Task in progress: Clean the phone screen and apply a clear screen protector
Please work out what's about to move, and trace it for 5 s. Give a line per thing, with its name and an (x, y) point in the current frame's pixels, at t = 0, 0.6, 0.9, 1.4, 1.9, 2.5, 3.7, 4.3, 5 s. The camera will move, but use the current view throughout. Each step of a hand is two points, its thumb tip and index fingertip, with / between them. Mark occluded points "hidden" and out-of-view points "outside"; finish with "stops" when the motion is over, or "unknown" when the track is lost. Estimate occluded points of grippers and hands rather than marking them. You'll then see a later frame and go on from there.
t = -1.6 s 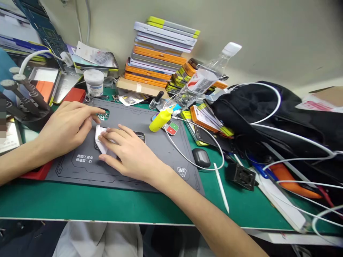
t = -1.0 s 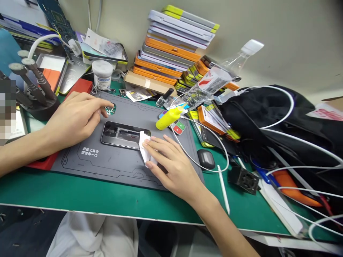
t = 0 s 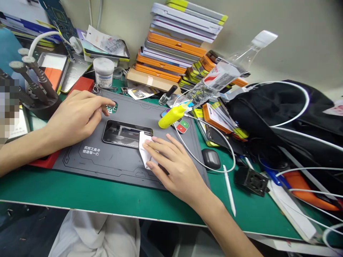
white cleaning cloth: (145, 148) (115, 127) (143, 132) (162, 141) (179, 151) stops
clear screen protector: (128, 135) (128, 135) (128, 135) (128, 135) (134, 133) (133, 132) (133, 134) (135, 130) (120, 95)
left hand: (100, 108)/(113, 106) (100, 106)/(111, 103) (104, 110)/(113, 106) (115, 140)/(120, 120) (114, 139)/(117, 131) (106, 135)/(117, 130) (106, 134)/(117, 130) (113, 130)/(117, 125) (110, 97)/(103, 86)
right hand: (148, 160)/(138, 147) (109, 139)/(105, 129) (140, 139)/(131, 131) (158, 135)/(151, 138) (160, 135)/(149, 132) (144, 146)/(142, 131) (144, 146)/(142, 131) (151, 135)/(144, 129) (167, 122)/(188, 101)

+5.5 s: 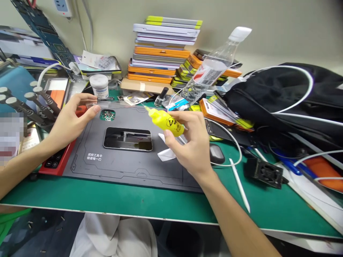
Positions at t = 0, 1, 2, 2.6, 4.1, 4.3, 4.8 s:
white cleaning cloth: (168, 148) (168, 148) (168, 148) (168, 148) (145, 135) (143, 140) (140, 139)
clear screen protector: (110, 104) (110, 111) (99, 107) (105, 108) (105, 110) stops
yellow squeeze bottle: (167, 122) (173, 133) (169, 116) stops
left hand: (103, 105)/(96, 99) (105, 113)/(101, 106) (95, 120)/(111, 103) (102, 122)/(114, 110) (102, 116)/(107, 119) stops
right hand: (163, 131)/(166, 116) (173, 136)/(171, 128) (165, 122)/(174, 111) (185, 115)/(181, 119) (148, 150)/(134, 142) (151, 149)/(136, 144) (150, 150)/(133, 142)

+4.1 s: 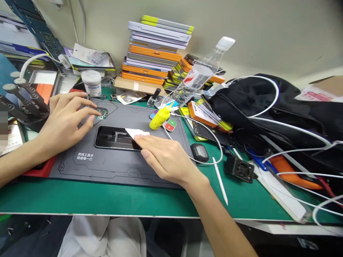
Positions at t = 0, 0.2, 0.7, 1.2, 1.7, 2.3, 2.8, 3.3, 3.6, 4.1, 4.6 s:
white cleaning cloth: (138, 136) (137, 140) (134, 140) (130, 133) (126, 131) (117, 134) (119, 137) (123, 138) (122, 138) (117, 143) (128, 142)
right hand: (141, 150)/(127, 142) (143, 150)/(128, 144) (142, 150)/(125, 142) (136, 149)/(122, 137) (130, 149)/(118, 134) (114, 154)/(103, 139) (125, 137)/(120, 124) (130, 130)/(123, 131) (128, 132)/(125, 137) (122, 144)/(110, 142) (125, 165)/(120, 140)

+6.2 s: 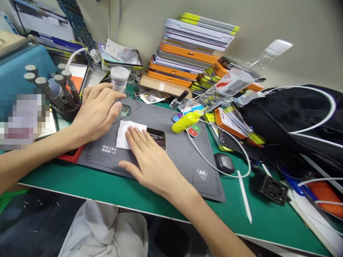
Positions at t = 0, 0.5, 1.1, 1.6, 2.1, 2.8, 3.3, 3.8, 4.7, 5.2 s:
white cleaning cloth: (129, 135) (120, 138) (146, 140) (155, 134) (154, 141) (141, 133) (126, 127) (126, 137) (186, 149) (194, 151)
clear screen protector: (121, 106) (121, 106) (122, 104) (121, 105) (121, 106) (122, 108) (123, 104) (124, 101) (121, 102) (127, 102)
left hand: (118, 103)/(125, 98) (115, 102)/(124, 98) (120, 118)/(121, 104) (119, 119)/(118, 102) (118, 119)/(119, 102) (119, 120)/(119, 99) (117, 115)/(119, 97) (116, 111)/(116, 95) (115, 93)/(109, 99) (109, 74)/(106, 84)
right hand: (115, 160)/(122, 130) (114, 152)/(113, 133) (142, 153)/(135, 136) (149, 150)/(147, 130) (150, 158)/(149, 133) (132, 154)/(135, 131) (114, 148)/(117, 126) (129, 143)/(117, 137) (183, 135)/(169, 124) (168, 139)/(168, 115)

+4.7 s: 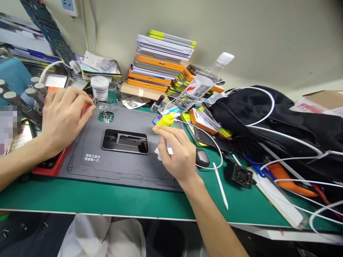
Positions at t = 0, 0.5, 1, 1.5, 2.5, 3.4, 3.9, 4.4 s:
clear screen protector: (103, 112) (107, 113) (121, 136) (138, 131) (145, 132) (143, 130) (145, 126) (138, 134)
left hand: (95, 104)/(91, 109) (85, 88)/(85, 97) unknown
right hand: (161, 138)/(148, 129) (149, 143)/(144, 122) (125, 156)/(127, 130) (142, 149)/(161, 122) (145, 153)/(171, 125) (145, 149)/(168, 128) (147, 149)/(170, 122) (146, 149)/(149, 126)

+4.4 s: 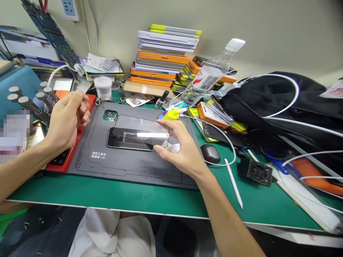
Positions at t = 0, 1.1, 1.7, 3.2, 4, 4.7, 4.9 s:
clear screen protector: (142, 131) (133, 136) stops
left hand: (96, 90)/(83, 105) (119, 149)/(121, 110) (120, 146)/(121, 114) (120, 144)/(120, 113) (121, 144)/(119, 113) (122, 143)/(121, 114) (122, 144)/(120, 116)
right hand: (151, 146)/(154, 123) (143, 147)/(140, 127) (143, 147)/(140, 127) (147, 151)/(141, 129) stops

